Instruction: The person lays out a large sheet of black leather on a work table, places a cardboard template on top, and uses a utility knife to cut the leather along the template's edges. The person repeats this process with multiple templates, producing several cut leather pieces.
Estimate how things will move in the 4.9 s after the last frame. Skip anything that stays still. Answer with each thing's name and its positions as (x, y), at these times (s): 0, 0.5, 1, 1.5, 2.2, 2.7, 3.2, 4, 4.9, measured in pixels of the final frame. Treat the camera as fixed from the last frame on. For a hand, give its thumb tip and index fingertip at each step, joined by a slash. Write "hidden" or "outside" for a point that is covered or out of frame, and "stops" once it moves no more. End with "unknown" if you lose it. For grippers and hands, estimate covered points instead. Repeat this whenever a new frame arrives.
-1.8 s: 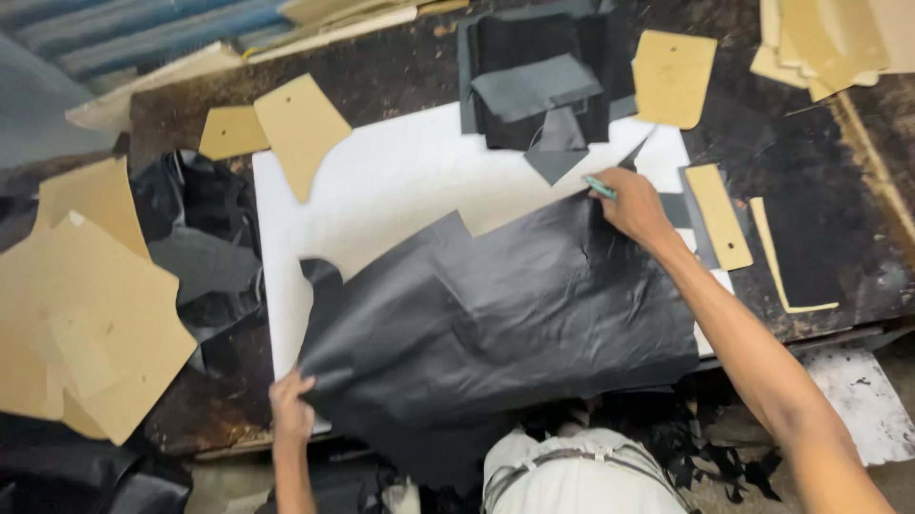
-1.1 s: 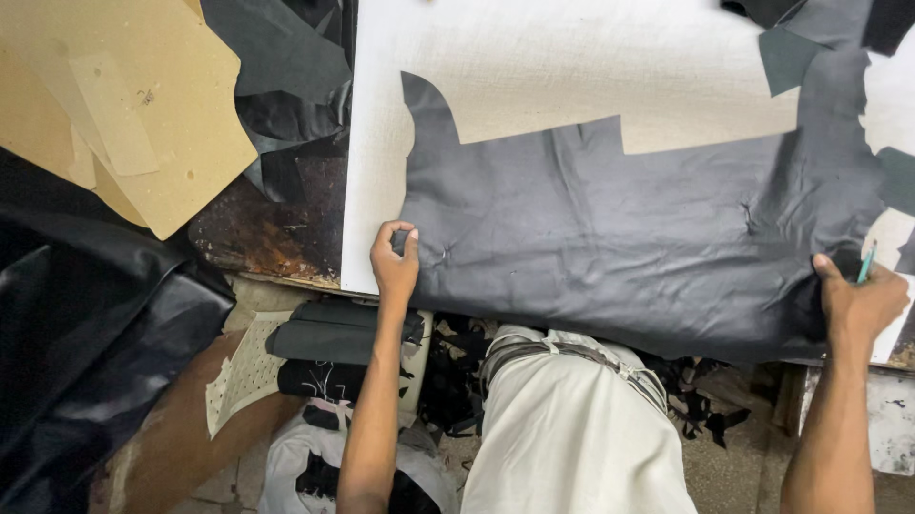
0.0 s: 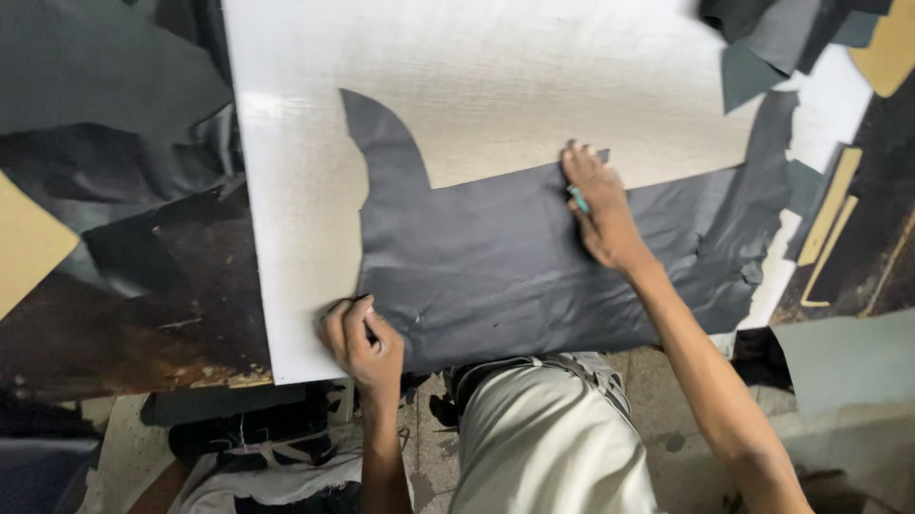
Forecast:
large black leather sheet: (550, 264) (535, 245) (546, 264) (581, 329) (606, 321) stops
teal utility knife: (579, 200) (600, 239) (619, 274) (636, 308) (637, 269) (649, 270) (645, 270) (640, 256) (634, 249)
curved pointed cardboard template: outside outside (532, 116) (648, 232) (540, 237) (547, 238) (549, 237) (546, 240) (569, 249)
left hand: (368, 304)/(367, 297) (374, 301)/(374, 290) (383, 314)/(384, 304) (398, 320)/(396, 309) (501, 317)/(497, 301) (508, 315)/(504, 305) (514, 316)/(511, 309) (514, 319)/(514, 314) (582, 333)/(578, 326)
right hand: (573, 194)/(564, 149) outside unknown

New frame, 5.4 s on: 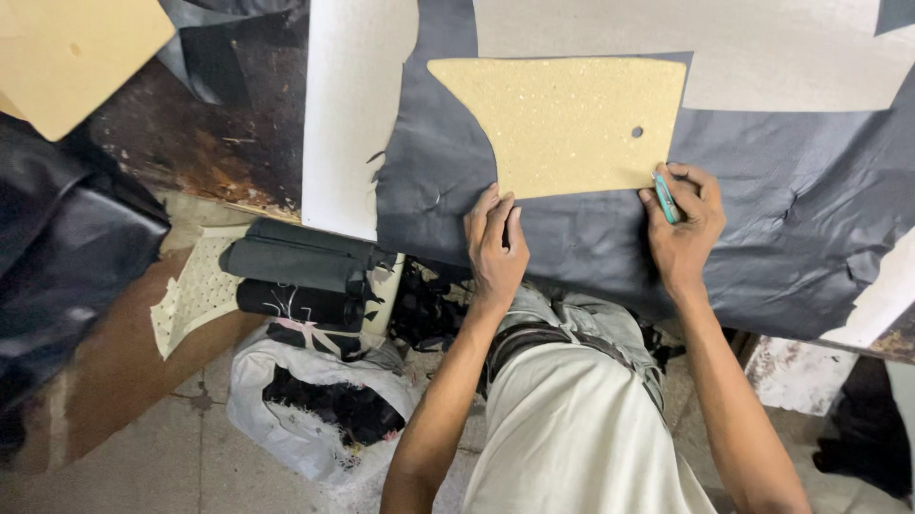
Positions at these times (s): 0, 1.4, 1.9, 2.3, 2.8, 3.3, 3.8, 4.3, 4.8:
teal utility knife: (665, 197) (629, 95) (465, 65) (565, 75) (737, 78) (697, 84) (668, 208) (670, 222) (478, 197)
curved pointed cardboard template: (572, 121) (561, 117) (599, 109) (551, 142) (588, 128) (548, 133) (545, 125) (561, 126) (565, 162)
left hand: (514, 210)/(511, 196) (532, 175)/(479, 86) (553, 190)/(503, 112) (555, 193)/(494, 103) (576, 183)/(560, 94) (642, 197)/(670, 99) (629, 197)/(662, 103) (601, 195)/(630, 112) (473, 86)/(517, 89)
right hand: (643, 192)/(659, 167) (635, 116)/(628, 96) (475, 85)/(450, 44) (538, 107)/(521, 62) (748, 96)/(742, 70) (697, 106)/(703, 87) (666, 226)/(674, 208) (672, 234)/(677, 220) (476, 193)/(477, 170)

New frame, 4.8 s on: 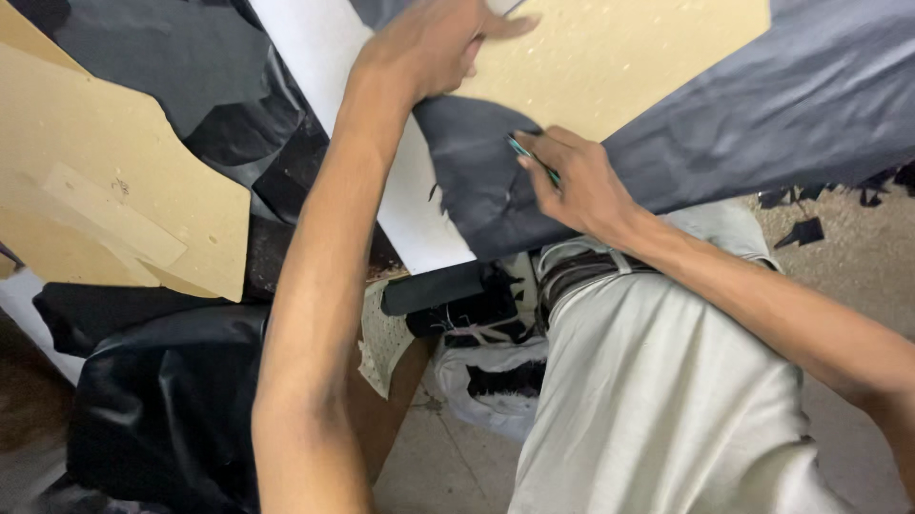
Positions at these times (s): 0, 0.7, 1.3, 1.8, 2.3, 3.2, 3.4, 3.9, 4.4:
teal utility knife: (535, 160) (440, 105) (559, 129) (604, 162) (647, 194) (816, 41) (810, 74) (821, 47) (790, 7)
curved pointed cardboard template: (615, 57) (616, 84) (626, 71) hidden hidden (642, 21) (620, 13) (609, 21) (641, 32)
left hand: (473, 50)/(518, 19) (491, 49)/(483, 50) (494, 59)/(490, 55) unknown
right hand: (529, 158)/(519, 135) (448, 134)/(441, 100) (539, 145)/(508, 97) (584, 196)/(574, 156) (607, 205)/(585, 168) (830, 49)/(811, 22) (810, 77)/(802, 58) (818, 46)/(811, 36) (796, 6)/(777, 8)

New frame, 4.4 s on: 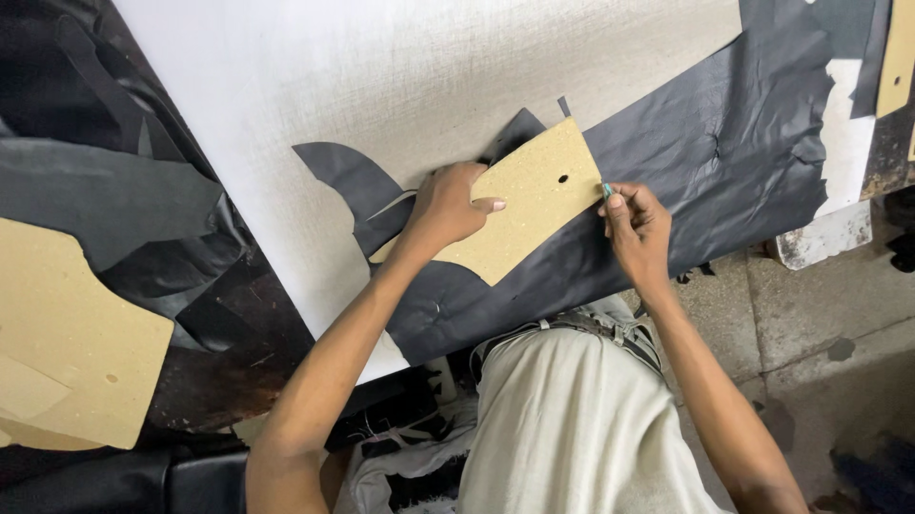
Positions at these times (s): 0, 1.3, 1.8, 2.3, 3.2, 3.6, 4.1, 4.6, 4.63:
large black leather sheet: (650, 164) (650, 164) (650, 164) (650, 164) (650, 164) (598, 236) (635, 212) (619, 206) (617, 195)
teal utility knife: (608, 193) (567, 244) (599, 260) (544, 275) (413, 203) (614, 156) (710, 64) outside outside
curved pointed cardboard template: (522, 200) (532, 172) hidden hidden hidden outside stops
template-shaped black leather piece: (515, 134) (556, 86) hidden hidden hidden outside stops
horn-shaped black leather scrap: (350, 178) (350, 178) (350, 178) (350, 178) (339, 172) (369, 307) hidden hidden hidden
left hand: (502, 206)/(490, 181) (511, 161)/(502, 126) unknown
right hand: (611, 194)/(601, 192) (530, 282)/(502, 264) (606, 266)/(602, 250) (547, 281)/(543, 264) (410, 226)/(380, 205) (620, 166)/(608, 156) (684, 114)/(703, 44) (711, 5)/outside outside

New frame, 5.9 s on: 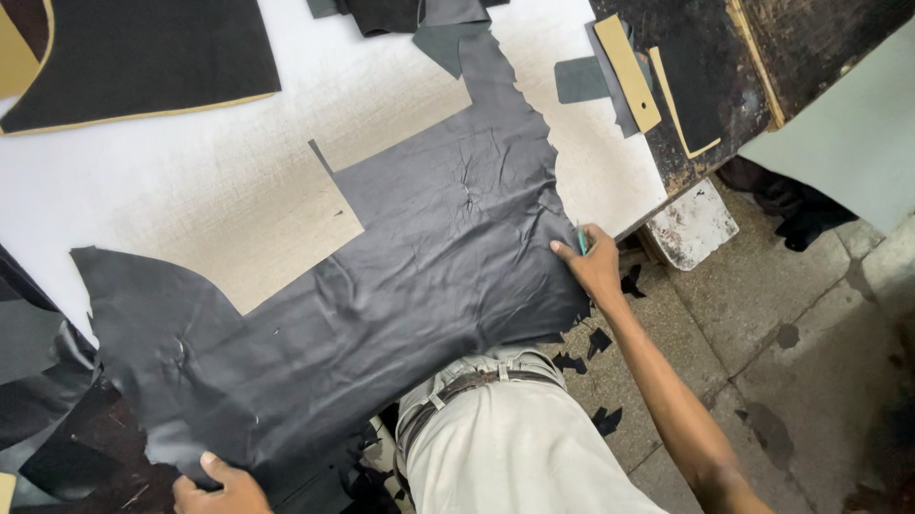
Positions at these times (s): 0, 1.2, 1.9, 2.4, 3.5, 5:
large black leather sheet: (386, 286) (382, 310) (411, 269) (376, 270) (288, 276) (555, 133)
teal utility knife: (582, 240) (546, 169) (692, 438) (669, 279) (620, 161) (584, 148)
left hand: (200, 451)/(197, 477) (198, 441)/(189, 449) (357, 257)/(329, 215) (283, 397)/(234, 411) (244, 393)/(230, 390) (610, 222)/(635, 204)
right hand: (552, 247)/(570, 238) (510, 189)/(543, 172) (684, 386)/(692, 394) (661, 247)/(643, 260) (581, 142)/(606, 120) (569, 149)/(574, 159)

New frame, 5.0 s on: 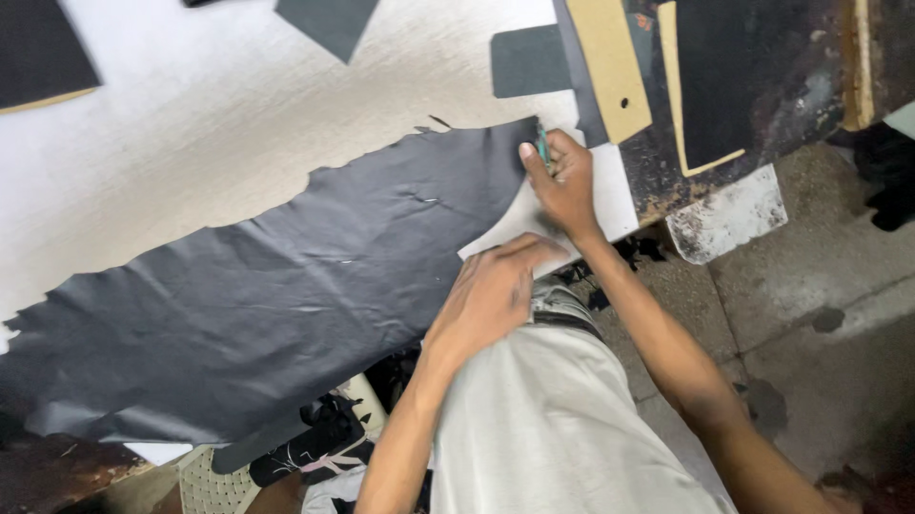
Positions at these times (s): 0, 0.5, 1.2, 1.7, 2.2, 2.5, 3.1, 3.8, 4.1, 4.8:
large black leather sheet: (286, 300) (414, 242) (297, 301) (255, 310) stops
teal utility knife: (543, 147) (571, 168) (442, 116) (442, 137) (570, 138) (731, 184) (647, 108) (532, 138) (545, 167) (422, 145)
narrow rectangular cardboard template: (610, 64) (610, 64) (610, 64) (610, 64) (610, 64) (610, 64) (595, 51) (444, 164) (440, 165) (432, 169)
left hand: (522, 279)/(563, 258) (650, 429)/(787, 443) (460, 290)/(463, 244) (472, 252)/(462, 208) (410, 229)/(372, 189) (453, 214)/(416, 171) (465, 200)/(468, 156) (388, 204)/(381, 161) (385, 206)/(379, 167) (478, 236)/(454, 184)
right hand: (522, 147)/(529, 160) (563, 159)/(541, 162) (420, 147)/(446, 106) (411, 151)/(447, 144) (546, 121)/(541, 133) (708, 160)/(703, 165) (607, 111)/(642, 110) (500, 146)/(521, 119) (513, 174)/(523, 160) (435, 171)/(412, 134)

